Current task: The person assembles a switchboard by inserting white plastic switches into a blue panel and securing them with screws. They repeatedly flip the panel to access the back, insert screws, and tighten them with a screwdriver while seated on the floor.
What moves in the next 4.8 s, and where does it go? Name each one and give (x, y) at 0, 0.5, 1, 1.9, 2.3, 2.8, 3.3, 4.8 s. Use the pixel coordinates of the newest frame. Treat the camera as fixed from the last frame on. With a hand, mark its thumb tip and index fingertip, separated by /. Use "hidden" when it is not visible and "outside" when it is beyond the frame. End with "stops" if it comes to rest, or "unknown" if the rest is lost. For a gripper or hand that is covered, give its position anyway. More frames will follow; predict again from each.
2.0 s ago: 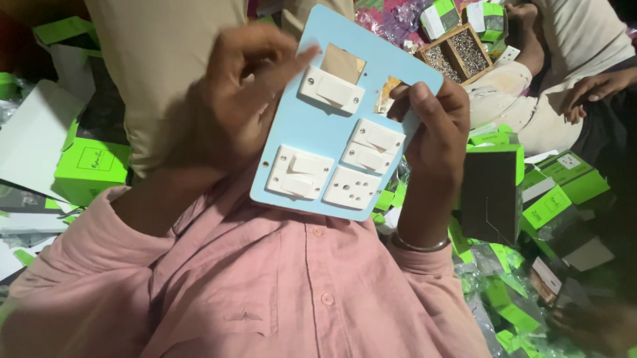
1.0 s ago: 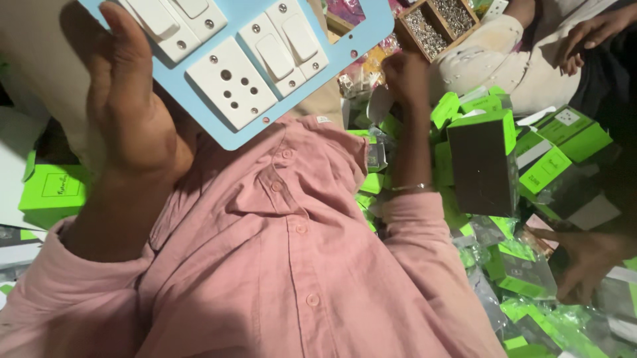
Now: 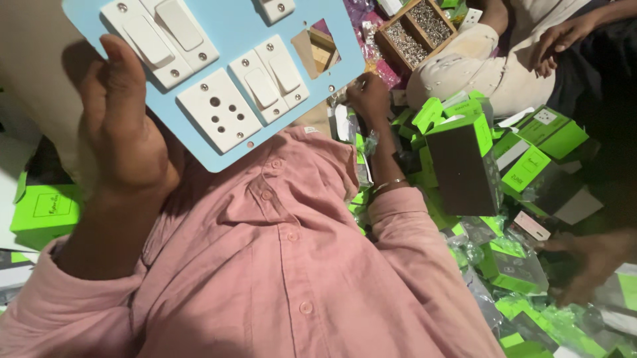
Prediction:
blue switchboard panel: (224, 55) (222, 57) (230, 63) (236, 66) (235, 66) (240, 66) (243, 67) (245, 72)
left hand: (105, 50)/(147, 54) (104, 52)/(149, 54) (117, 56)/(160, 56) (129, 60)/(173, 62) (131, 57)/(170, 58) (138, 52)/(173, 64) (145, 49)/(180, 70) (144, 51)/(183, 57)
right hand: (350, 84)/(360, 74) (362, 87)/(380, 76) (377, 77)/(385, 76) (379, 75)/(387, 76) (373, 86)/(384, 83) (378, 82)/(387, 80) (379, 59)/(386, 53) (367, 61)/(375, 53)

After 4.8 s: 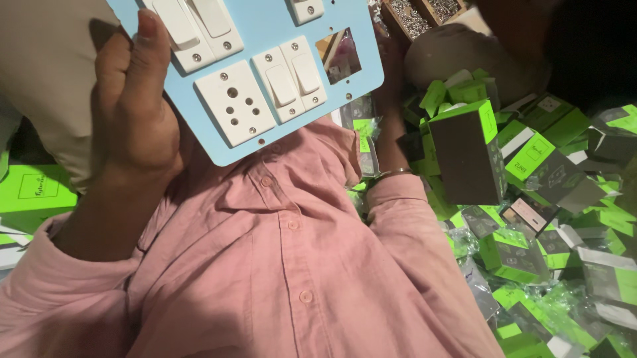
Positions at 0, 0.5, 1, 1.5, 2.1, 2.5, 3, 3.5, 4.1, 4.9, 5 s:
blue switchboard panel: (249, 52) (250, 53) (256, 51) (258, 60) (265, 71) (253, 61) (250, 61) (270, 92) (270, 91) (235, 134) (235, 134)
white plastic switch: hidden hidden (420, 29) (411, 41) (385, 55) (357, 50) (359, 45) (358, 74) (356, 71) (293, 117) (292, 118)
left hand: (141, 26)/(183, 33) (141, 16)/(185, 37) (154, 22)/(194, 54) (148, 30)/(187, 70) (154, 30)/(194, 78) (139, 20)/(181, 61) (140, 28)/(179, 72) (185, 59)/(222, 77) (175, 52)/(214, 69) (269, 112)/(255, 84) (270, 110)/(256, 83)
right hand: (373, 44)/(382, 35) (381, 37)/(391, 29) (410, 37)/outside (404, 50)/(436, 32) (400, 45)/(398, 42) (377, 44)/(361, 20) (364, 50)/(379, 7) (367, 80)/(378, 39) (366, 67)/(371, 23) (294, 123)/(318, 83) (293, 124)/(317, 83)

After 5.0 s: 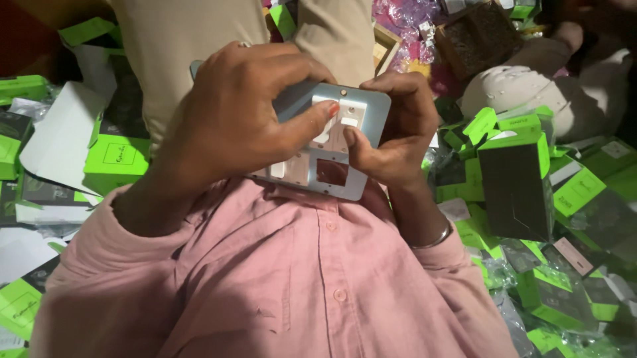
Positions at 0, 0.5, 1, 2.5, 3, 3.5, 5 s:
blue switchboard panel: (293, 132) (290, 131) (288, 131) (288, 93) (290, 106) (286, 94) (286, 98)
white plastic switch: (348, 123) (349, 126) (342, 132) (343, 103) (347, 113) stops
left hand: (332, 112)/(322, 86) (338, 111)/(328, 90) (336, 120)/(329, 96) (330, 98)/(326, 78) (333, 109)/(331, 88) (334, 106)/(325, 88) (333, 103)/(326, 87)
right hand: (347, 129)/(375, 93) (343, 132)/(373, 97) (344, 140)/(360, 99) (496, 28)/(502, 28) (493, 27)/(500, 22) (436, 31)/(438, 26) (378, 61)/(379, 58)

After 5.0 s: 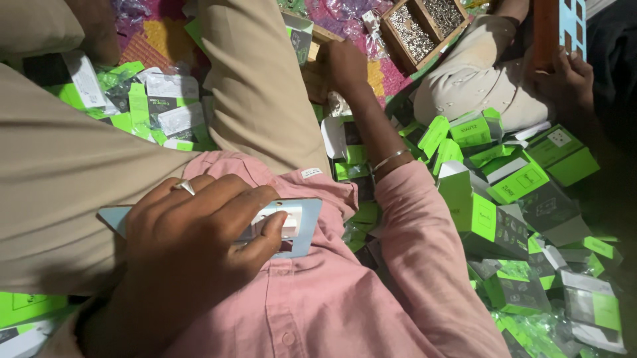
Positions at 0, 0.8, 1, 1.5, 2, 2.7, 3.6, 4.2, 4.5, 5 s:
blue switchboard panel: (219, 229) (221, 228) (224, 230) (229, 236) (230, 240) (229, 249) (223, 244) (222, 258) (223, 256) (218, 248)
white plastic switch: (291, 223) (293, 224) (295, 220) (293, 216) (291, 233) (292, 244) (289, 230) (292, 235) (293, 234) (285, 223)
left hand: (273, 216)/(261, 201) (280, 216)/(259, 198) (280, 216)/(269, 203) (284, 205)/(270, 192) (290, 218)/(267, 209) (291, 226)/(274, 211) (287, 217)/(267, 200) (292, 225)/(272, 208) (292, 223)/(272, 206) (282, 210)/(262, 192)
right hand: (320, 61)/(320, 57) (380, 69)/(379, 65) (383, 61)/(384, 52) (334, 213)/(347, 210) (297, 213)/(309, 203) (302, 214)/(310, 209) (307, 206)/(297, 185) (376, 67)/(379, 66) (369, 72)/(382, 68) (375, 72)/(391, 72)

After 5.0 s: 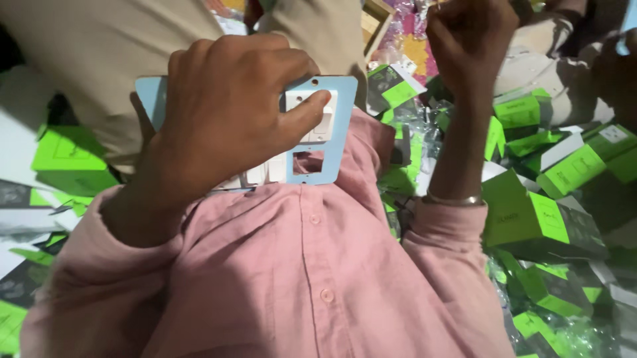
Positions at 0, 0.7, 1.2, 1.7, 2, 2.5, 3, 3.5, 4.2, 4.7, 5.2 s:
blue switchboard panel: (249, 129) (231, 133) (223, 129) (206, 123) (207, 127) (208, 129) (212, 132) (200, 131) (236, 129) (224, 140) (228, 123)
white plastic switch: (323, 117) (301, 102) (292, 99) (276, 92) (269, 99) (266, 101) (261, 103) (242, 103) (277, 113) (265, 130) (253, 120)
left hand: (324, 97)/(306, 79) (290, 80)/(270, 55) (278, 79)/(256, 54) (255, 73)/(244, 44) (247, 77)/(232, 53) (253, 79)/(234, 51) (249, 79)/(242, 60) (227, 84)/(214, 70) (265, 103)/(252, 88) (241, 122)/(234, 104) (234, 114)/(231, 82)
right hand: (431, 14)/(448, 13) (357, 110)/(353, 104) (346, 185)/(341, 181) (338, 191)/(319, 178) (345, 192)/(332, 183) (357, 208)/(348, 200) (369, 217)/(360, 208) (395, 181)/(386, 176) (449, 35)/(458, 34) (478, 6)/(478, 10) outside

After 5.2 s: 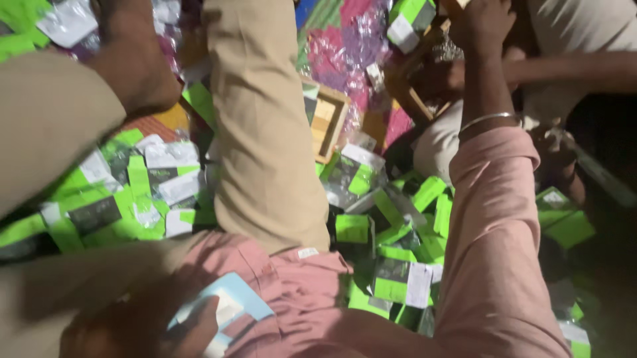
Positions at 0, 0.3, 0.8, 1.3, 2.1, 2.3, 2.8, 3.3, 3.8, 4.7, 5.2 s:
blue switchboard panel: (204, 323) (207, 316) (201, 316) (203, 318) outside outside outside outside outside outside outside
white plastic switch: (227, 306) (225, 304) (228, 299) (228, 297) (268, 336) (262, 335) (264, 334) (262, 342) (265, 353) outside (264, 346)
small metal screw: hidden hidden hidden hidden hidden hidden (268, 336) (266, 331) (270, 336) (269, 350) outside
left hand: (207, 304)/(196, 273) (205, 313)/(203, 273) (208, 295)/(197, 263) (208, 294)/(197, 271) (258, 334)/(238, 315) (252, 333)/(227, 317) (259, 332)/(238, 312) (257, 341)/(233, 323) (258, 350)/(237, 334) outside/(244, 349) (249, 356)/(242, 326)
right hand: (451, 15)/(473, 2) (444, 26)/(465, 16) (439, 20)/(464, 16) (459, 16)/(453, 11) (339, 333)/(336, 334) (322, 329)/(308, 333) (275, 333)/(271, 347) (275, 325)/(265, 345) (275, 341)/(271, 323) (272, 340)/(274, 328) (280, 322)/(272, 307)

